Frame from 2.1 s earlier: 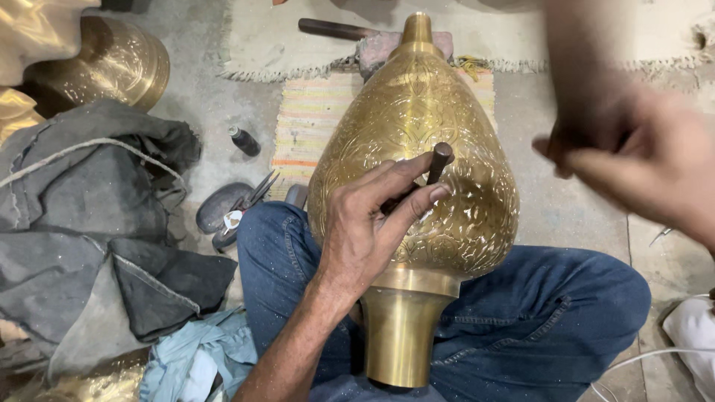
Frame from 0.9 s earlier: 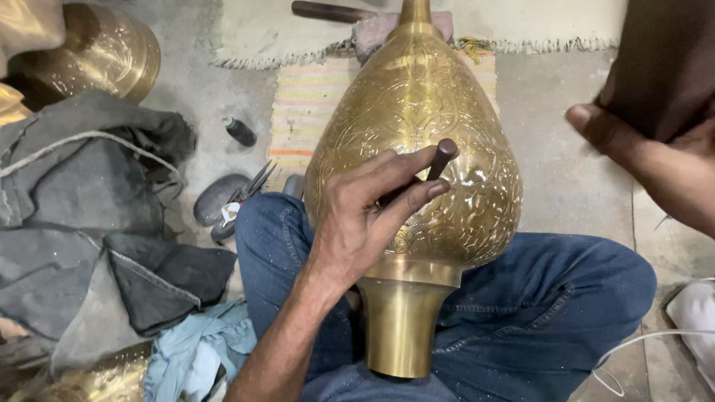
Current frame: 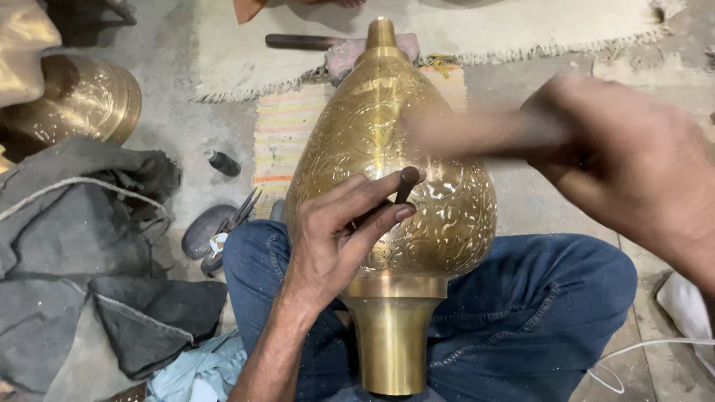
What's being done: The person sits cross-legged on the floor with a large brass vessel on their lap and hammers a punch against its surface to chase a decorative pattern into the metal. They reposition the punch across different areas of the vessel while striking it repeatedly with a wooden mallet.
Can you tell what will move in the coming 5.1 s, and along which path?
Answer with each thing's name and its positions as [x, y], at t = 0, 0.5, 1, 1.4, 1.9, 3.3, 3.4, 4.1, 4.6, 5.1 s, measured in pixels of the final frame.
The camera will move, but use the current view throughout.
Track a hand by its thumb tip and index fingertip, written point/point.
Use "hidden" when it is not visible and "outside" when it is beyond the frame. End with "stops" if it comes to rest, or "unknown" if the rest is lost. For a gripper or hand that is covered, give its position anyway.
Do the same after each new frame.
dark metal punch: [406, 185] [413, 191] [422, 191] [401, 176] [420, 182] [428, 185] [429, 185] [433, 186] [437, 187] [439, 188]
wooden mallet: [508, 134] [523, 133] [579, 94] [498, 160] [590, 123] [523, 161] [618, 97] [608, 133] [609, 148] [600, 158]
left hand: [403, 216]/[402, 177] [403, 219]/[407, 180] [412, 221]/[417, 183] [399, 211]/[398, 182] [411, 221]/[413, 186] [411, 216]/[419, 184] [411, 218]/[422, 185] [412, 219]/[425, 188] [417, 220]/[431, 185] [416, 221]/[432, 188]
right hand: [541, 155]/[552, 121] [516, 170]/[521, 137] [531, 156]/[552, 138] [533, 194]/[545, 171] [545, 143]/[570, 111] [535, 177]/[543, 151] [538, 161]/[553, 159] [548, 162]/[573, 149] [548, 151]/[583, 139] [549, 156]/[584, 140]

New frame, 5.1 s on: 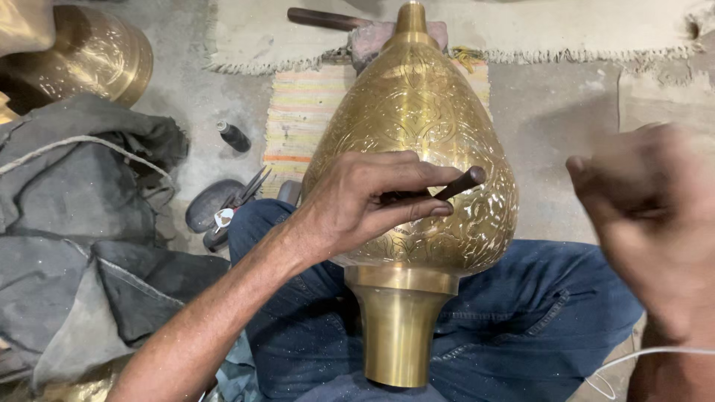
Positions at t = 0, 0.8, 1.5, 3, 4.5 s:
dark metal punch: [461, 184] [464, 187] [463, 188] [431, 164] [431, 186]
wooden mallet: [631, 170] [660, 146] [587, 151] [534, 160] [545, 163]
left hand: [434, 216]/[454, 183] [436, 218]/[455, 185] [436, 219]/[456, 190] [411, 196]/[423, 168] [414, 213]/[429, 181]
right hand: [578, 162]/[617, 149] [576, 168]/[589, 163] [576, 170]/[602, 150] [528, 189]/[546, 142] [546, 180]/[558, 157]

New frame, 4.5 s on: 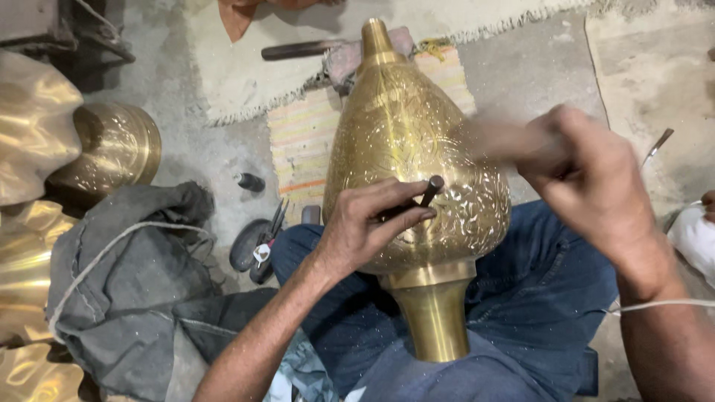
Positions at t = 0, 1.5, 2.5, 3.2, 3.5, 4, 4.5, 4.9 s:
dark metal punch: [431, 191] [434, 197] [441, 192] [441, 193] [443, 193] stops
wooden mallet: [525, 145] [503, 166] [631, 145] [649, 142] [653, 145] [613, 140] [565, 162] [599, 146]
left hand: [424, 218]/[428, 187] [427, 218]/[434, 192] [426, 217]/[437, 189] stops
right hand: [529, 159]/[535, 138] [536, 166]/[535, 150] [548, 142]/[567, 147] [584, 149]/[591, 141] [615, 126]/[615, 130] [567, 161]/[578, 171] [578, 171]/[586, 164] [579, 156]/[587, 154]

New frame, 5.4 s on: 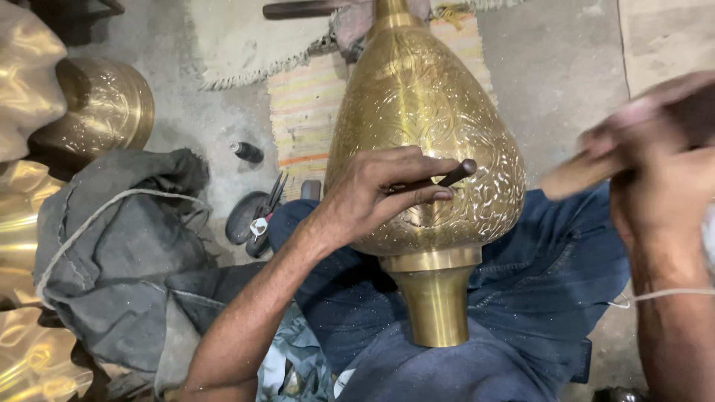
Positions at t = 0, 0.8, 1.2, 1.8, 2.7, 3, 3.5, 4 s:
dark metal punch: [458, 173] [462, 178] [456, 181] [415, 153] [420, 155] [422, 154] stops
wooden mallet: [681, 123] [593, 142] [530, 149] [509, 117] [517, 119] [563, 71] [645, 72] [517, 112]
left hand: [435, 199]/[451, 168] [436, 202]/[457, 167] [437, 204]/[454, 176] [420, 185]/[410, 152] [422, 186]/[415, 151] [421, 184]/[416, 151] [424, 185]/[415, 151] [425, 183]/[420, 147]
right hand: [597, 123]/[603, 136] [579, 136]/[590, 128] [565, 169]/[572, 146] [545, 132]/[531, 90] [543, 136]/[552, 103] [536, 125]/[560, 86] [563, 91]/[582, 88] [558, 133]/[573, 104]

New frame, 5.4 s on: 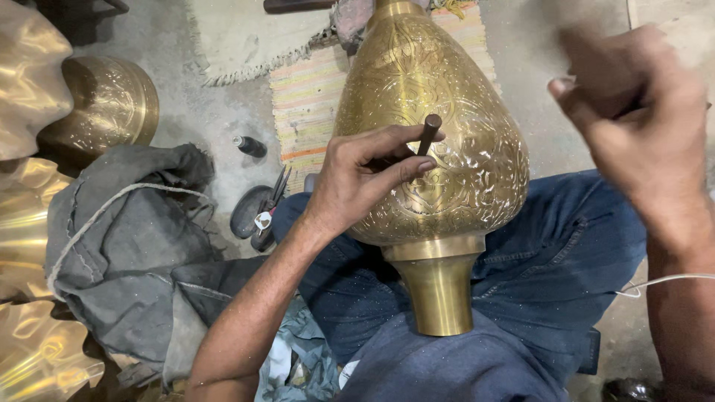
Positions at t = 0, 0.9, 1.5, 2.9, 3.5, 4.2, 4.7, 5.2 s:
dark metal punch: [428, 134] [429, 139] [427, 144] [429, 133] [433, 137] [373, 125] [438, 138] [442, 136]
wooden mallet: [603, 73] [515, 112] [515, 111] [514, 103] [554, 83] [523, 121] [520, 88] [570, 66]
left hand: [424, 166]/[431, 132] [421, 170]/[423, 138] [421, 171]/[422, 141] [426, 168]/[426, 134] [423, 172]/[430, 135] [394, 146]/[387, 119] [433, 173]/[433, 139] [434, 171]/[435, 135]
right hand: [551, 93]/[581, 71] [552, 122]/[558, 90] [545, 130]/[547, 103] [560, 134]/[566, 106] [548, 108]/[557, 93] [553, 150]/[566, 123] [557, 108]/[565, 70] [553, 89]/[572, 77]

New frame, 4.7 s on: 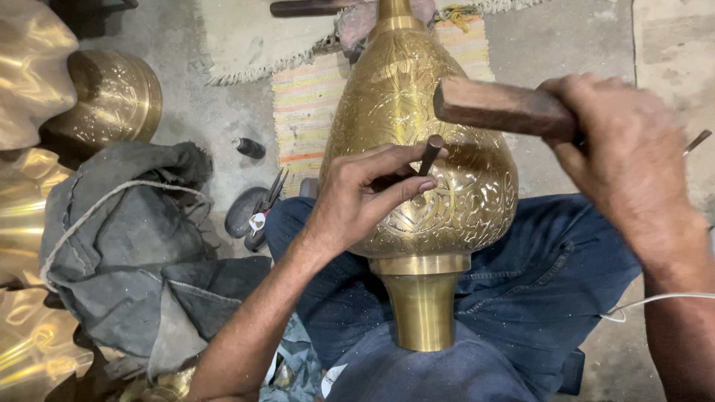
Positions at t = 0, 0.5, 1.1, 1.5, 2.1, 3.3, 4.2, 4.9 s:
dark metal punch: [430, 155] [434, 154] [437, 155] [439, 155] [396, 136] [417, 139] stops
wooden mallet: [514, 111] [563, 94] [630, 82] [582, 120] [504, 127] [601, 53] [612, 54] [499, 116]
left hand: [423, 189]/[425, 156] [424, 187]/[427, 152] [426, 189]/[431, 155] [427, 188]/[429, 156] [404, 170]/[403, 138] [415, 177]/[414, 147] [414, 177]/[415, 146] [420, 178]/[417, 142]
right hand: [550, 133]/[559, 96] [545, 115]/[564, 104] [567, 90]/[590, 94] [556, 166]/[551, 148] [543, 156]/[557, 131] [515, 87]/[534, 75] [542, 84]/[556, 75] [541, 145]/[547, 117]

